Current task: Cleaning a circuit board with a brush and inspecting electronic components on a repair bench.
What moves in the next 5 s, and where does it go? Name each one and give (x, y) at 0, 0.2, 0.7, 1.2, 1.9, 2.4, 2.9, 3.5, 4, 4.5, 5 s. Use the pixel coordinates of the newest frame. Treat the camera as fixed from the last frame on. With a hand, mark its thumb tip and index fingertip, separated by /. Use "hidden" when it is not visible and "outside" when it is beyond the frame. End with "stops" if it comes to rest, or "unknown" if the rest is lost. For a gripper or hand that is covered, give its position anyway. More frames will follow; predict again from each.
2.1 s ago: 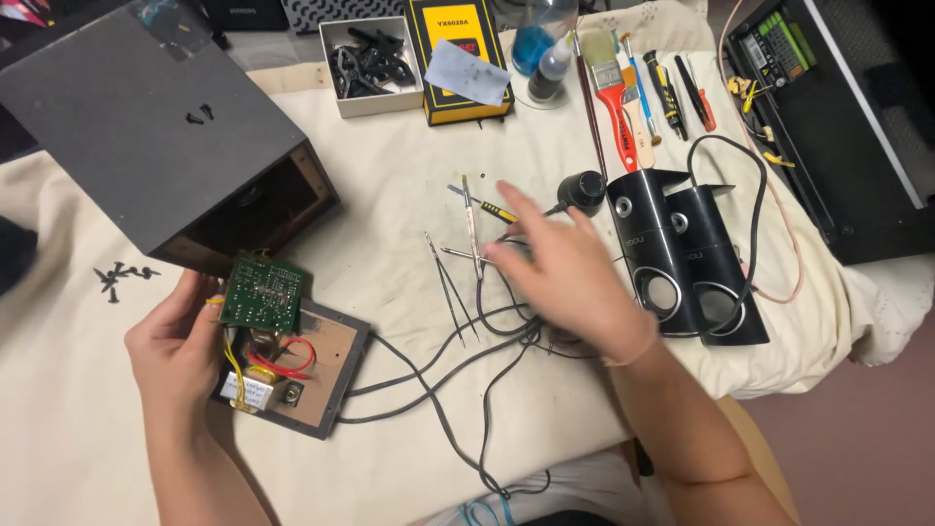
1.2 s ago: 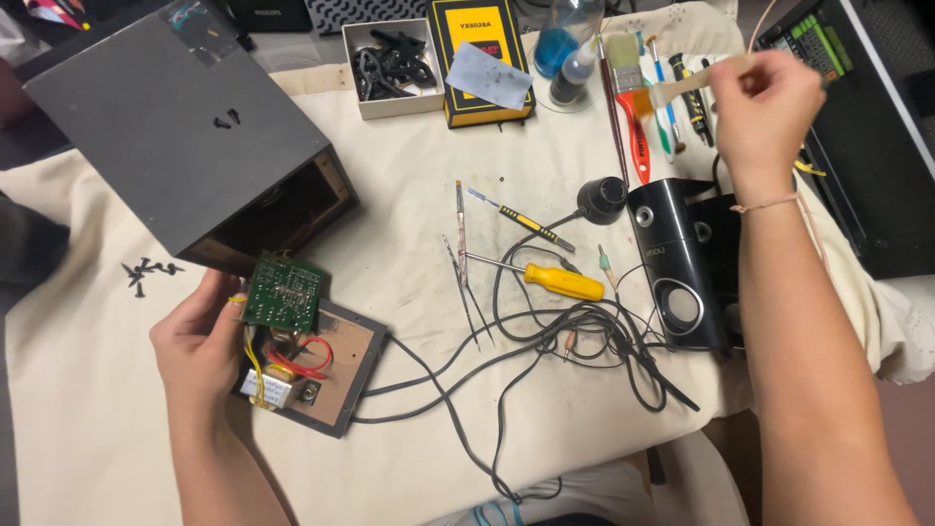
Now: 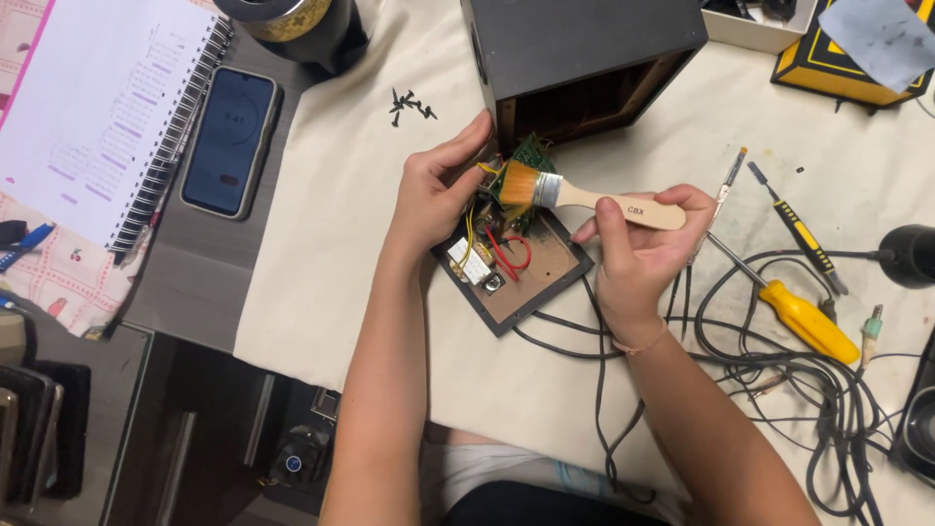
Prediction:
flat wooden-handled brush with orange bristles: (587, 200) (579, 210) (560, 242) (609, 243) (604, 219) (600, 214) (562, 210) (591, 237) (567, 234) (598, 246) (572, 235)
green and orange circuit board: (526, 172) (522, 183) (522, 181) (519, 185) (522, 184) (521, 189) (521, 193) (521, 188) stops
right hand: (605, 194)/(660, 201) (583, 225)/(639, 234) (558, 245)/(558, 244) (608, 235)/(603, 239) (607, 220)/(606, 218) (609, 209)/(608, 208) (573, 214)/(573, 194) (600, 217)/(594, 211) (566, 220)/(564, 217) (590, 239)/(590, 231) (567, 228)/(566, 212)

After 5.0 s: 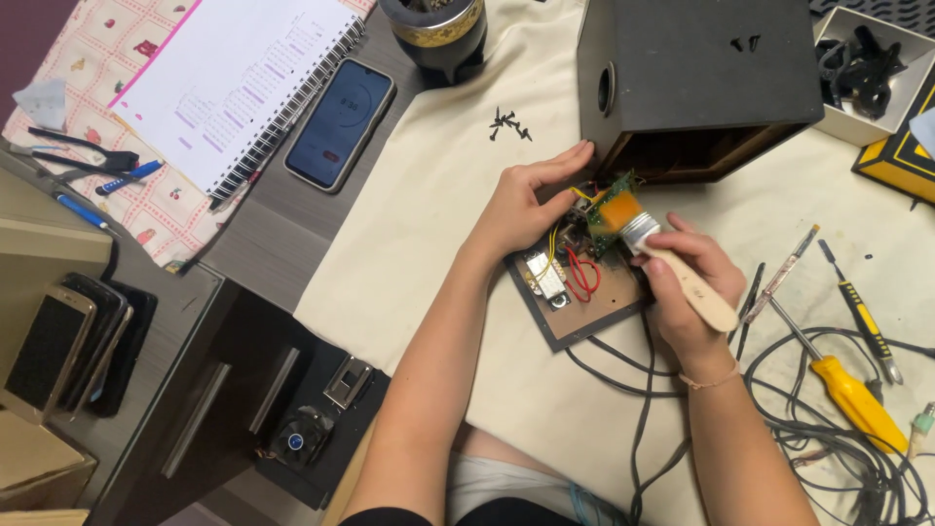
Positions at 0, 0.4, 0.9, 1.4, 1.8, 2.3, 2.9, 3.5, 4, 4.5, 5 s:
flat wooden-handled brush with orange bristles: (668, 260) (677, 261) (665, 258) (675, 249) (683, 245) (685, 247) (700, 262) (703, 254) (704, 235) (717, 251) (710, 256)
right hand: (651, 257)/(651, 243) (651, 253)/(663, 249) (636, 251)/(645, 243) (635, 242)/(646, 237) (644, 241)/(651, 230) (645, 271)/(654, 240) (662, 261)/(658, 249) (666, 247)/(665, 247) (668, 233)/(666, 221) (679, 249)/(673, 241) (649, 237)/(651, 241)

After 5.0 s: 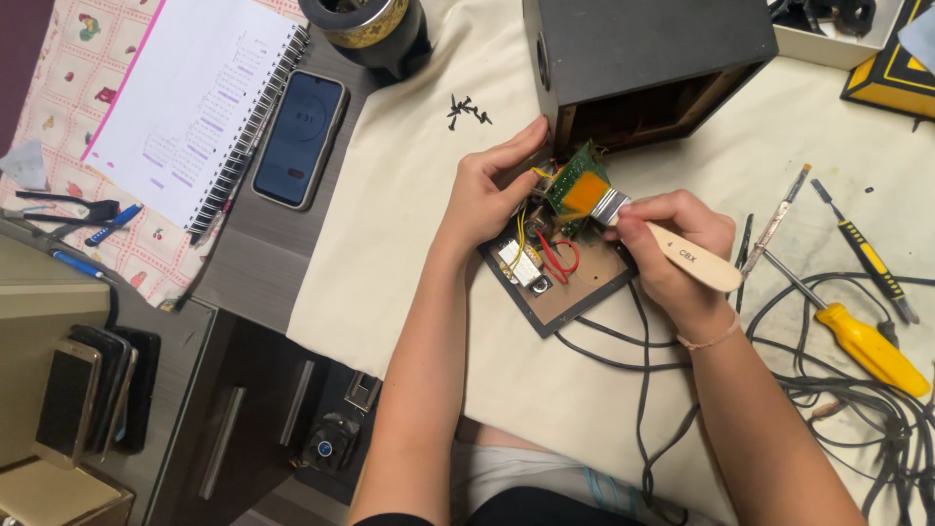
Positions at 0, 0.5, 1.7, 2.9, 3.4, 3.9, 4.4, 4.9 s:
flat wooden-handled brush with orange bristles: (652, 232) (640, 237) (728, 219) (702, 226) stops
green and orange circuit board: (576, 187) (578, 186) (580, 188) (579, 195) (601, 208) (616, 240) stops
left hand: (537, 176)/(542, 127) (537, 175)/(542, 126) (539, 171)/(493, 98) (548, 176)/(553, 165) (573, 211)/(562, 200) (577, 233)/(584, 182) (587, 280)/(507, 226) (537, 287)/(553, 247)
right hand: (613, 211)/(616, 215) (600, 217)/(606, 228) (714, 215)/(721, 194) (609, 204)/(625, 141) (575, 251)/(638, 160) (613, 280)/(653, 222) (599, 275)/(644, 219) (605, 278)/(653, 221)

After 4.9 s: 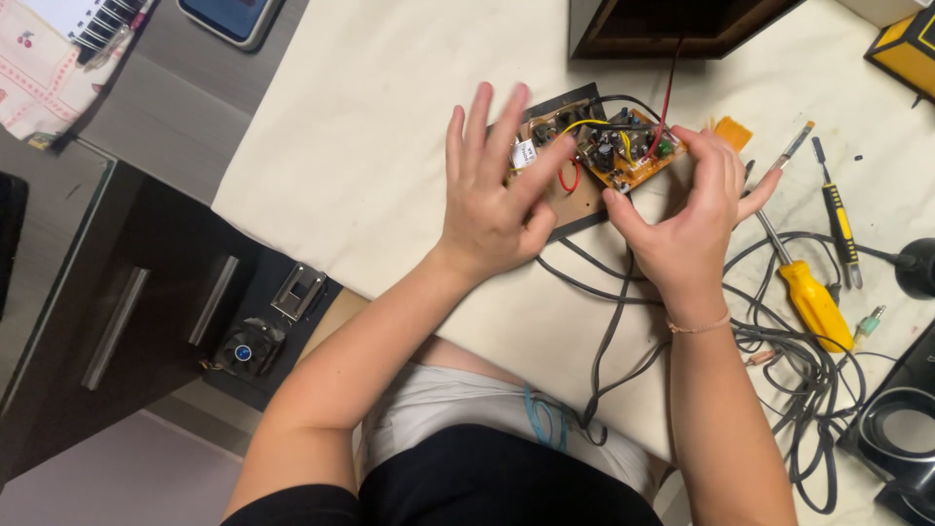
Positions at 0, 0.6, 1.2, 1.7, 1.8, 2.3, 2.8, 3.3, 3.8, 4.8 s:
green and orange circuit board: (631, 150) (634, 150) (648, 125) (637, 144) (639, 144) (635, 147) (619, 143) (618, 139) (626, 128) (631, 124)
speaker back panel with transformer: (555, 169) (558, 164) (586, 152) (588, 150) (589, 148) (590, 142) (574, 126) stops
left hand: (532, 191)/(568, 139) (572, 181)/(560, 177) (593, 153)/(573, 162) (578, 153)/(562, 166) (575, 151)/(560, 166) (586, 149)/(588, 150) (576, 132)/(595, 122) (591, 126)/(579, 123) (576, 118)/(577, 118) (565, 129)/(554, 132)
right hand: (606, 192)/(671, 136) (606, 191)/(674, 139) (616, 162)/(697, 110) (611, 198)/(677, 145) (615, 197)/(680, 144) (632, 189)/(667, 148) (641, 182)/(643, 166) (641, 176)/(646, 161) (602, 198)/(664, 127) (663, 141)/(675, 112)

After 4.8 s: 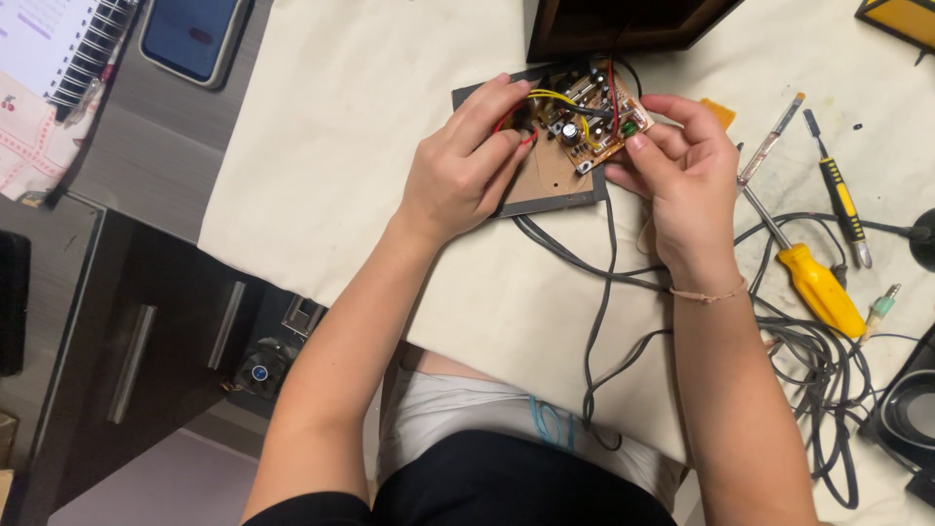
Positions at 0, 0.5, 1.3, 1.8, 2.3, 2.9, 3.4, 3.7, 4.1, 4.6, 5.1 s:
green and orange circuit board: (599, 123) (590, 131) (589, 125) (586, 135) (587, 138) (583, 144) (586, 147) (584, 145) (585, 148) (583, 139) (583, 137)
left hand: (522, 141)/(513, 143) (502, 130)/(534, 102) (514, 126)/(542, 103) (541, 133)/(547, 119) (558, 148)/(545, 130) (541, 139)/(547, 119) (548, 154)/(545, 134) (544, 163)/(536, 149) (577, 189)/(559, 125) (556, 165)/(556, 129) (570, 177)/(551, 138)
right hand: (634, 137)/(645, 104) (621, 158)/(639, 130) (568, 163)/(630, 136) (550, 184)/(622, 146) (564, 221)/(620, 145) (562, 200)/(618, 171) (565, 197)/(620, 159) (557, 203)/(624, 143) (561, 199)/(620, 149) (571, 198)/(611, 145) (609, 166)/(606, 150)

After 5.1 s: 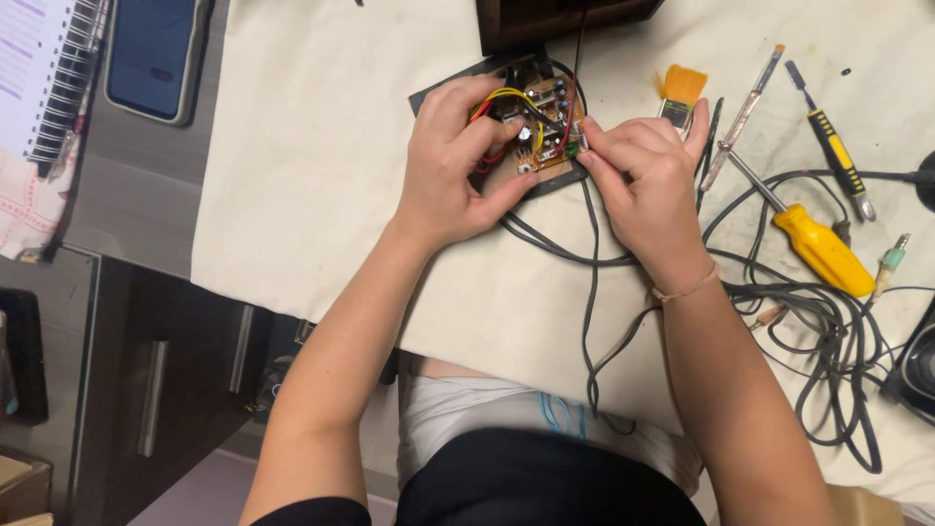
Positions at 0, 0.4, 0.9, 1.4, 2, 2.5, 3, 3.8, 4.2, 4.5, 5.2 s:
speaker back panel with transformer: (501, 129) (500, 133) (501, 135) (505, 131) (496, 143) (491, 140) (496, 140) (484, 141) stops
small black screw: hidden hidden hidden hidden outside outside (550, 174) (519, 146) (511, 149) (562, 148) (544, 166)
left hand: (537, 171)/(513, 133) (557, 173)/(509, 108) (513, 157)/(508, 125) (540, 162)/(514, 114) (527, 176)/(497, 138) (509, 171)/(498, 122) (534, 172)/(506, 120) (524, 154)/(498, 101) stops
right hand: (582, 152)/(576, 136) (556, 193)/(586, 120) (555, 188)/(587, 123) (553, 184)/(586, 127) outside outside (558, 170)/(559, 163) (551, 143)/(528, 141) (538, 141)/(522, 152) (581, 143)/(582, 144) (562, 158)/(562, 151)

